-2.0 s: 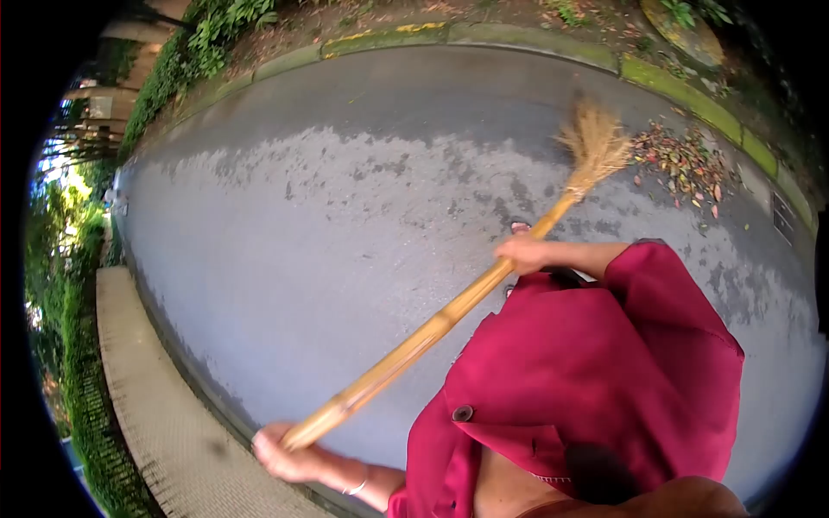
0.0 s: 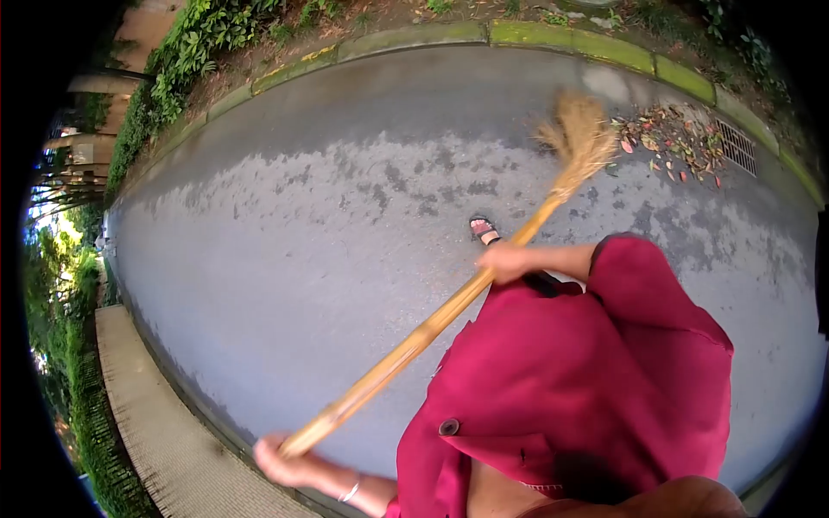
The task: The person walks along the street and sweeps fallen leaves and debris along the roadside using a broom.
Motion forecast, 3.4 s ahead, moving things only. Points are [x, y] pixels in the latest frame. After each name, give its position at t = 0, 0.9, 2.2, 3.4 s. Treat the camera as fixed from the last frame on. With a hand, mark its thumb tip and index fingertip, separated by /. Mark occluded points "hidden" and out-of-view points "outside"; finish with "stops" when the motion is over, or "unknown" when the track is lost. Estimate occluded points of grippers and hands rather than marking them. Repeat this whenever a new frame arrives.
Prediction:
bamboo broom with straw head: [482, 280] [608, 157] [762, 230] [779, 199]
pile of fallen leaves: [671, 142] [671, 142] [790, 160] [788, 199]
left hand: [261, 444]/[279, 445] [459, 459]/[468, 441] [809, 350]/[800, 353] [797, 237]/[792, 245]
right hand: [496, 275]/[488, 270] [587, 173]/[584, 168] [741, 252]/[740, 247] [757, 199]/[756, 195]

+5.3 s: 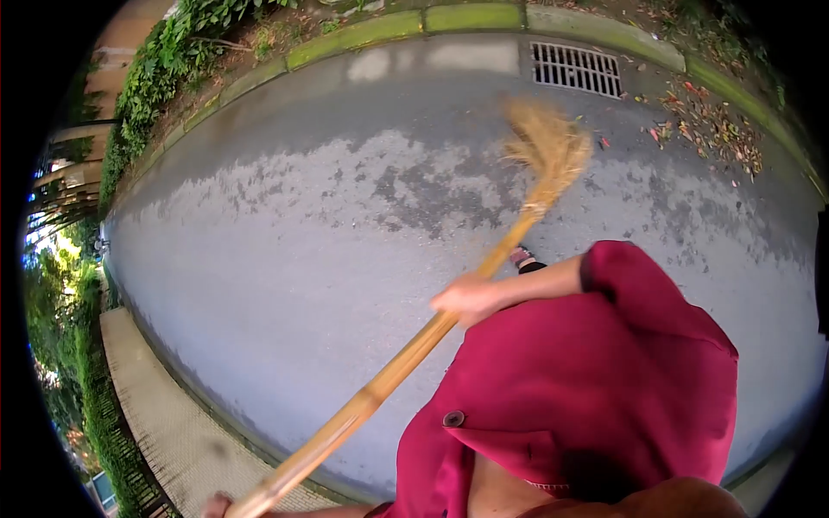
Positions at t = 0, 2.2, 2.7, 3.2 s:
bamboo broom with straw head: [469, 293] [779, 208] [803, 253] [803, 254]
right hand: [479, 303]/[474, 299] [745, 204]/[746, 204] [791, 257]/[789, 257] [771, 243]/[773, 241]

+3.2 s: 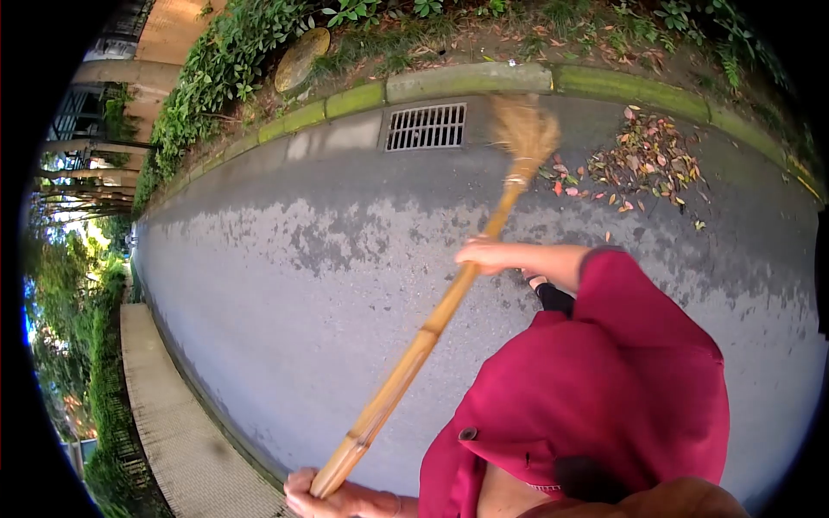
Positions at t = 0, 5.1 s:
right hand: [476, 270]/[471, 267] [776, 431]/[774, 431]

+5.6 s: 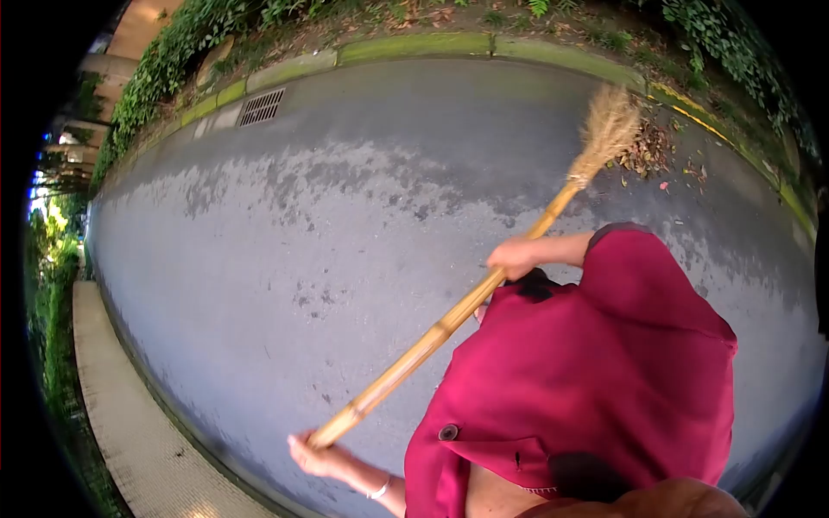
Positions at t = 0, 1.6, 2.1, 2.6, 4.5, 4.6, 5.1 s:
bamboo broom with straw head: [496, 276] [700, 302] [706, 300] [747, 211] [789, 248] [794, 243] [792, 290]
left hand: [289, 441]/[308, 439] outside outside [788, 295]/[782, 302] unknown
right hand: [511, 270]/[503, 271] [657, 327]/[653, 321] [688, 300]/[683, 301] [715, 214]/[714, 210] [763, 246]/[764, 244] [770, 239]/[771, 237] [780, 289]/[779, 288]

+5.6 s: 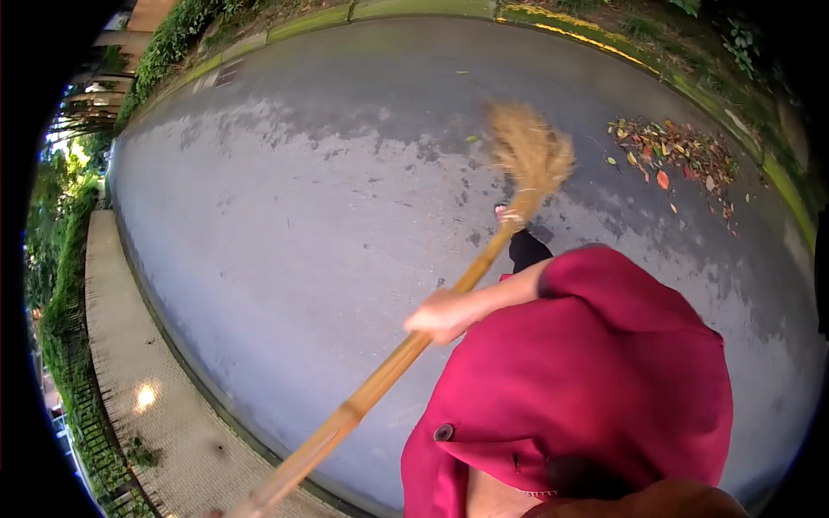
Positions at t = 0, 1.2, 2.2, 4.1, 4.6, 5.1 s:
bamboo broom with straw head: [443, 313] [635, 216] hidden hidden [799, 343] [791, 404]
pile of fallen leaves: [679, 158] [679, 158] [679, 158] [679, 158] hidden [782, 250]
left hand: outside/[204, 517] outside unknown
right hand: [434, 333]/[424, 331] [609, 230]/[606, 225] unknown

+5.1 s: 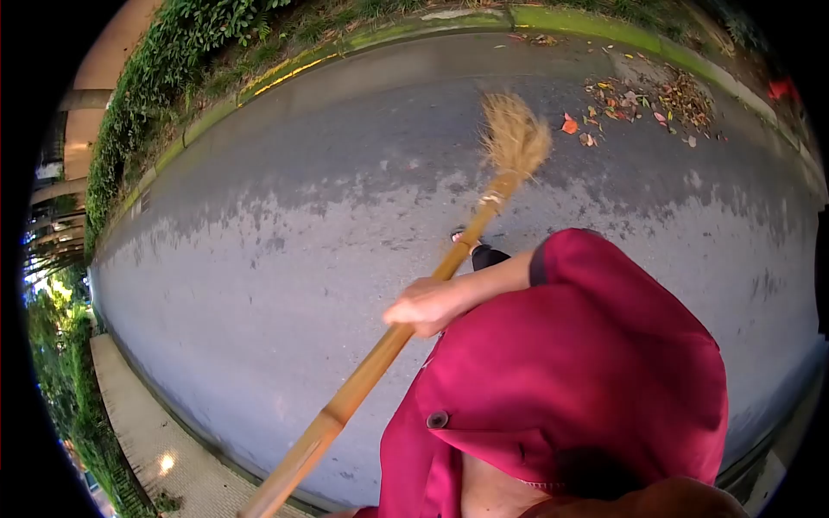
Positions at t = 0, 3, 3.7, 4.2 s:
bamboo broom with straw head: [417, 311] [732, 304] [775, 238] [784, 217]
pile of fallen leaves: [661, 101] [661, 101] [661, 101] [796, 149]
right hand: [418, 322]/[409, 320] [690, 299]/[690, 301] unknown

